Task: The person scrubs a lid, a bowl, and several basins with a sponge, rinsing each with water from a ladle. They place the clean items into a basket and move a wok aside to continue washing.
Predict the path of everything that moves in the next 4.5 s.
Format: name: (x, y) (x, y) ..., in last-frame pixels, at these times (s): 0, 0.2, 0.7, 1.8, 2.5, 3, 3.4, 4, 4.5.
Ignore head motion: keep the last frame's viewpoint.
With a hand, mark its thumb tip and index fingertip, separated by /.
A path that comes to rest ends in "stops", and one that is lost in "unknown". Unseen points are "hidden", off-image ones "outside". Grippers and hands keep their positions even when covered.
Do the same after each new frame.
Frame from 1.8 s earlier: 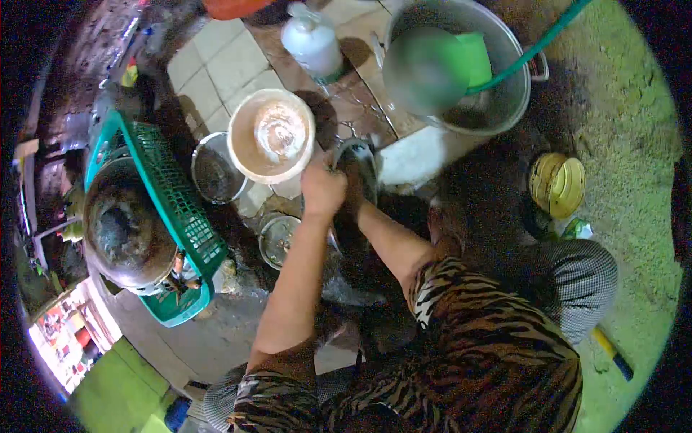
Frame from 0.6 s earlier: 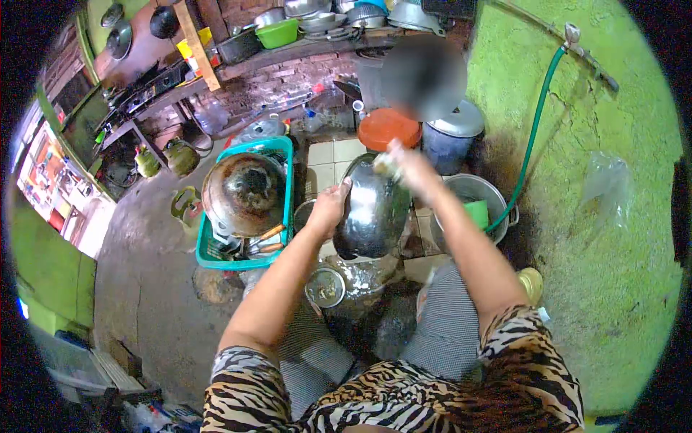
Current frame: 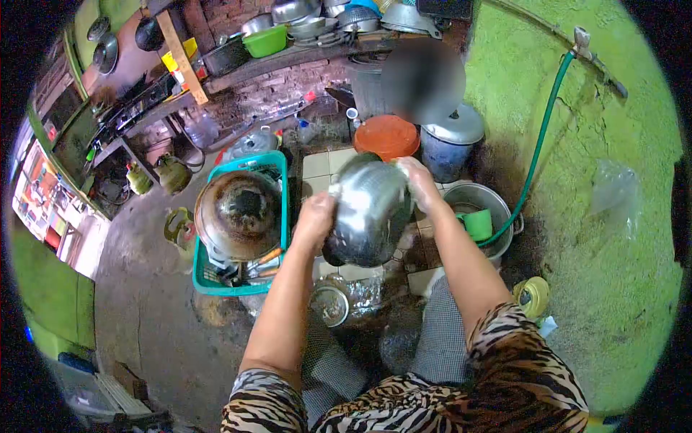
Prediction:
stainless steel basin: (368, 211) (343, 193) (373, 211) (346, 176) (380, 232) (410, 277) (407, 268) (402, 256) (403, 251)
yellow-green sponge: (402, 169) (369, 176) (397, 165) (390, 184) (398, 187) (430, 209) (450, 191) (459, 179) (448, 183)
left hand: (336, 188)/(343, 197) (308, 178)/(320, 175) (351, 186)/(358, 197) (303, 189)/(325, 179) (371, 208)/(367, 218) (416, 274)/(406, 265) (408, 295)/(409, 291) (397, 280)/(396, 278) (355, 273)/(346, 272)
right hand: (399, 164)/(389, 167) (368, 187)/(367, 172) (398, 160)/(391, 160) (394, 173)/(397, 166) (394, 180)/(395, 187) (426, 196)/(429, 203) (451, 166)/(445, 180) (469, 154)/(453, 166) (462, 157)/(450, 162)

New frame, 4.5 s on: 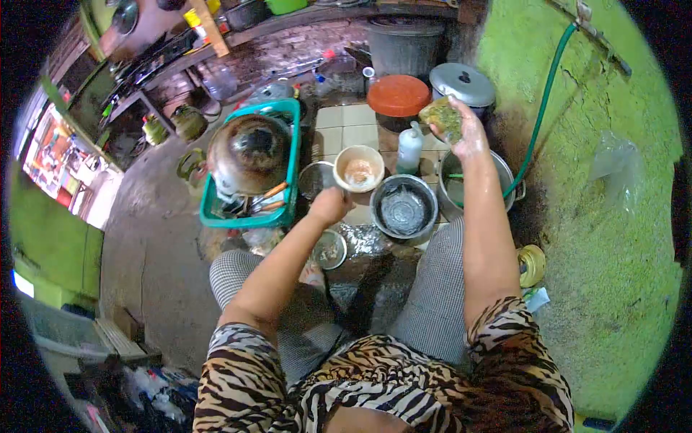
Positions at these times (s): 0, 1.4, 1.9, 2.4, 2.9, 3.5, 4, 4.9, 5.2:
yellow-green sponge: (441, 119) (298, 21) (295, 7) hidden hidden hidden hidden hidden (423, 203)
green plastic basin: (287, 4) hidden outside (294, 27) (392, 75) (497, 141) (467, 175) (449, 163) (394, 165)
left hand: (351, 205)/(343, 203) (179, 240)/(184, 246) (173, 313)/(174, 321) (169, 331)/(168, 336) (162, 279)/(163, 285) (216, 182)/(221, 184) (318, 143)/(318, 150) (346, 153)/(340, 155) (339, 160)/(333, 158)
right hand: (454, 96)/(443, 100) (290, 17)/(299, 1) (284, 4)/outside (301, 35)/(303, 27) (419, 92)/(422, 78) (522, 160)/(527, 141) (477, 176)/(476, 171) (476, 177)/(476, 164) (421, 195)/(424, 180)

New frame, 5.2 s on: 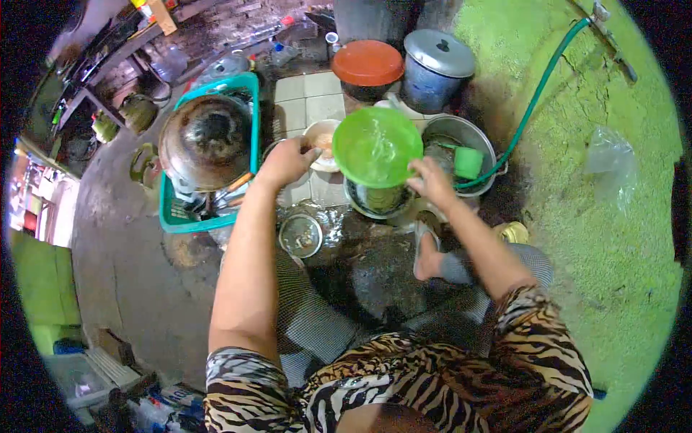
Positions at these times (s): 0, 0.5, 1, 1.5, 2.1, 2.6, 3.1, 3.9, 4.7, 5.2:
yellow-green sponge: (413, 191) (342, 237) (345, 213) (386, 116) (323, 145) (341, 154) (329, 167) (344, 161) (351, 150) (355, 143)
green plastic basin: (376, 147) (324, 209) (315, 165) (323, 130) (335, 104) (354, 121) (342, 128) (366, 131) (356, 116) (359, 125)
left hand: (317, 150)/(309, 146) (271, 161)/(266, 162) (288, 135)/(279, 140) (284, 125)/(277, 129) (307, 104)/(298, 110) (328, 112)/(316, 117) (309, 112)/(301, 120) (339, 118)/(327, 120) (320, 120)/(310, 123) (334, 113)/(324, 112)
right hand: (410, 181)/(413, 165) (342, 218)/(342, 219) (344, 190)/(344, 186) (381, 98)/(376, 102) (312, 145)/(313, 145) (322, 149)/(320, 148) (326, 177)/(323, 162) (328, 155)/(332, 152) (334, 161)/(334, 145) (343, 140)/(342, 139)

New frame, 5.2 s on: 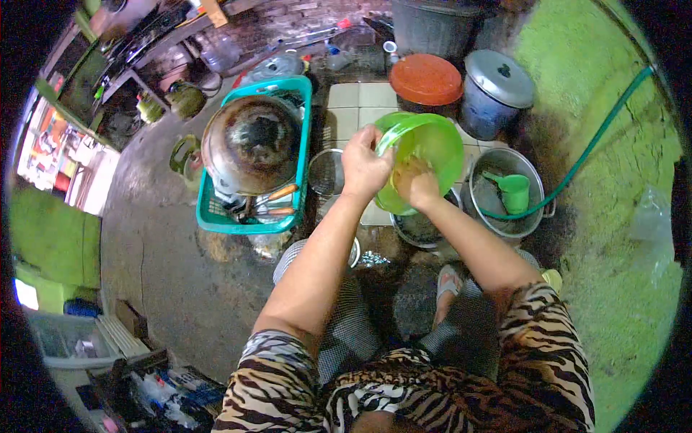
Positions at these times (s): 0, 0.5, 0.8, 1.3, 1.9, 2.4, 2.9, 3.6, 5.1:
yellow-green sponge: (409, 173) (390, 193) (380, 189) (412, 183) (447, 176) (446, 179) (409, 144) (388, 176) (390, 172)
green plastic basin: (416, 161) (418, 161) (407, 161) (435, 204) (451, 167) (455, 157) (406, 160) (402, 156) (423, 170)
left hand: (391, 144)/(380, 142) (397, 150)/(382, 152) (380, 141)/(369, 146) (389, 153)/(374, 163) (454, 123)/(446, 125) (418, 125)/(396, 119) (359, 144)/(356, 128) (372, 139)/(367, 118) (386, 144)/(384, 127)
right hand: (396, 169)/(395, 167) (375, 177)/(372, 177) (372, 191)/(373, 190) (450, 192)/(437, 184) (454, 190)/(447, 177) (453, 192)/(448, 180) (401, 156)/(400, 155) (381, 153)/(379, 144) (380, 169)/(377, 153)

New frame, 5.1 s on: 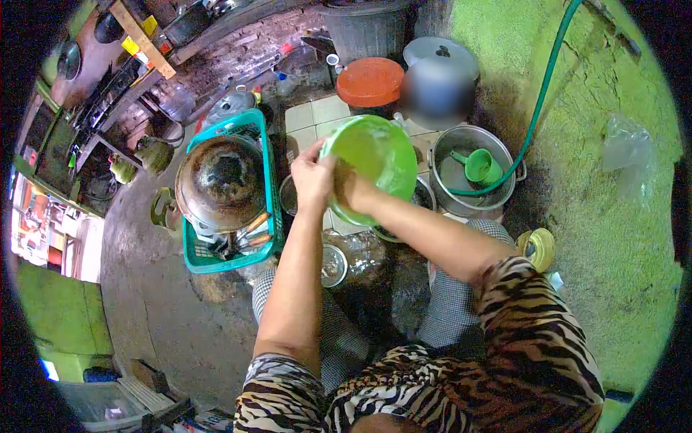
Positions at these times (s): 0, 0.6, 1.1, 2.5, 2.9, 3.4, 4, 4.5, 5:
yellow-green sponge: (344, 179) (341, 209) (339, 194) (357, 215) (355, 206) (352, 194) (394, 127) (386, 127) (405, 138)
green plastic basin: (370, 168) (340, 164) (352, 157) (371, 174) (369, 141) (361, 163) (393, 190) (380, 172) (355, 136)
left hand: (329, 153)/(325, 138) (306, 150)/(300, 139) (317, 150)/(311, 138) (349, 163)/(342, 149) (335, 156)/(322, 137) (328, 156)/(320, 145) (368, 158)/(363, 167) (360, 152)/(361, 155) (305, 143)/(317, 130)
right hand: (333, 178)/(327, 164) (338, 218)/(336, 197) (348, 213)/(342, 193) (358, 226)/(360, 224) (356, 199)/(356, 190) (366, 221)/(364, 211) (393, 143)/(393, 122) (384, 128)/(383, 129) (398, 120)/(386, 121)

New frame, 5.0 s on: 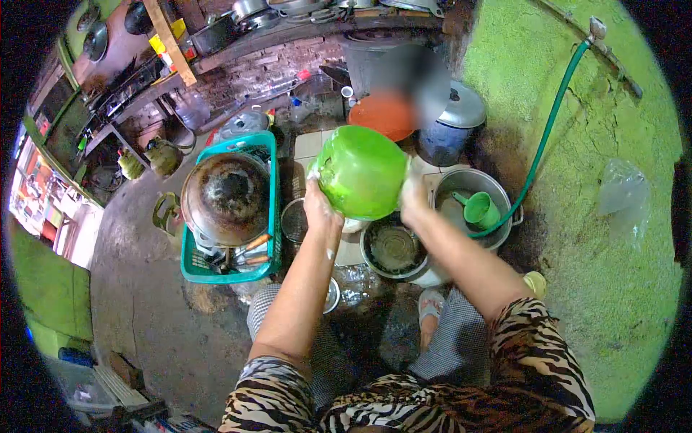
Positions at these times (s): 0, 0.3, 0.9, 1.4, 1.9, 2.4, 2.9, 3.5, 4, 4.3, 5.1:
yellow-green sponge: (409, 179) (377, 146) (412, 162) (375, 189) (389, 218) (489, 176) (540, 313) hidden hidden hidden hidden
green plastic basin: (362, 172) (355, 177) (382, 210) (380, 239) (369, 156) (349, 196) (344, 260) (334, 265) (339, 250) (345, 250) (345, 250)
beige plastic bowl: (350, 222) (350, 222) (350, 222) (350, 222) (350, 222) (350, 222) (350, 222) (350, 222) (350, 222) (374, 176) (437, 166)
green plastic water ladle: (480, 210) (480, 210) (480, 210) (480, 210) (480, 210) (480, 210) (480, 210) (480, 210) (478, 206) (475, 212) (467, 204)
left hand: (314, 173)/(327, 163) (326, 174)/(333, 173) (376, 192)/(372, 194) (377, 212)/(373, 205) (317, 148)/(327, 145) (345, 187)/(340, 176) (351, 244)/(342, 237) (352, 268)/(341, 266) (362, 257)/(348, 249) (347, 214)/(344, 206) (410, 215)/(411, 207)
right hand: (403, 161)/(392, 161) (380, 168)/(381, 157) (418, 159)/(416, 163) (379, 182)/(381, 180) (391, 174)/(380, 176) (498, 165)/(486, 169) (559, 298)/(553, 293) (500, 228)/(505, 225) (491, 204)/(495, 203) (491, 206)/(493, 209) (468, 221)/(466, 223)

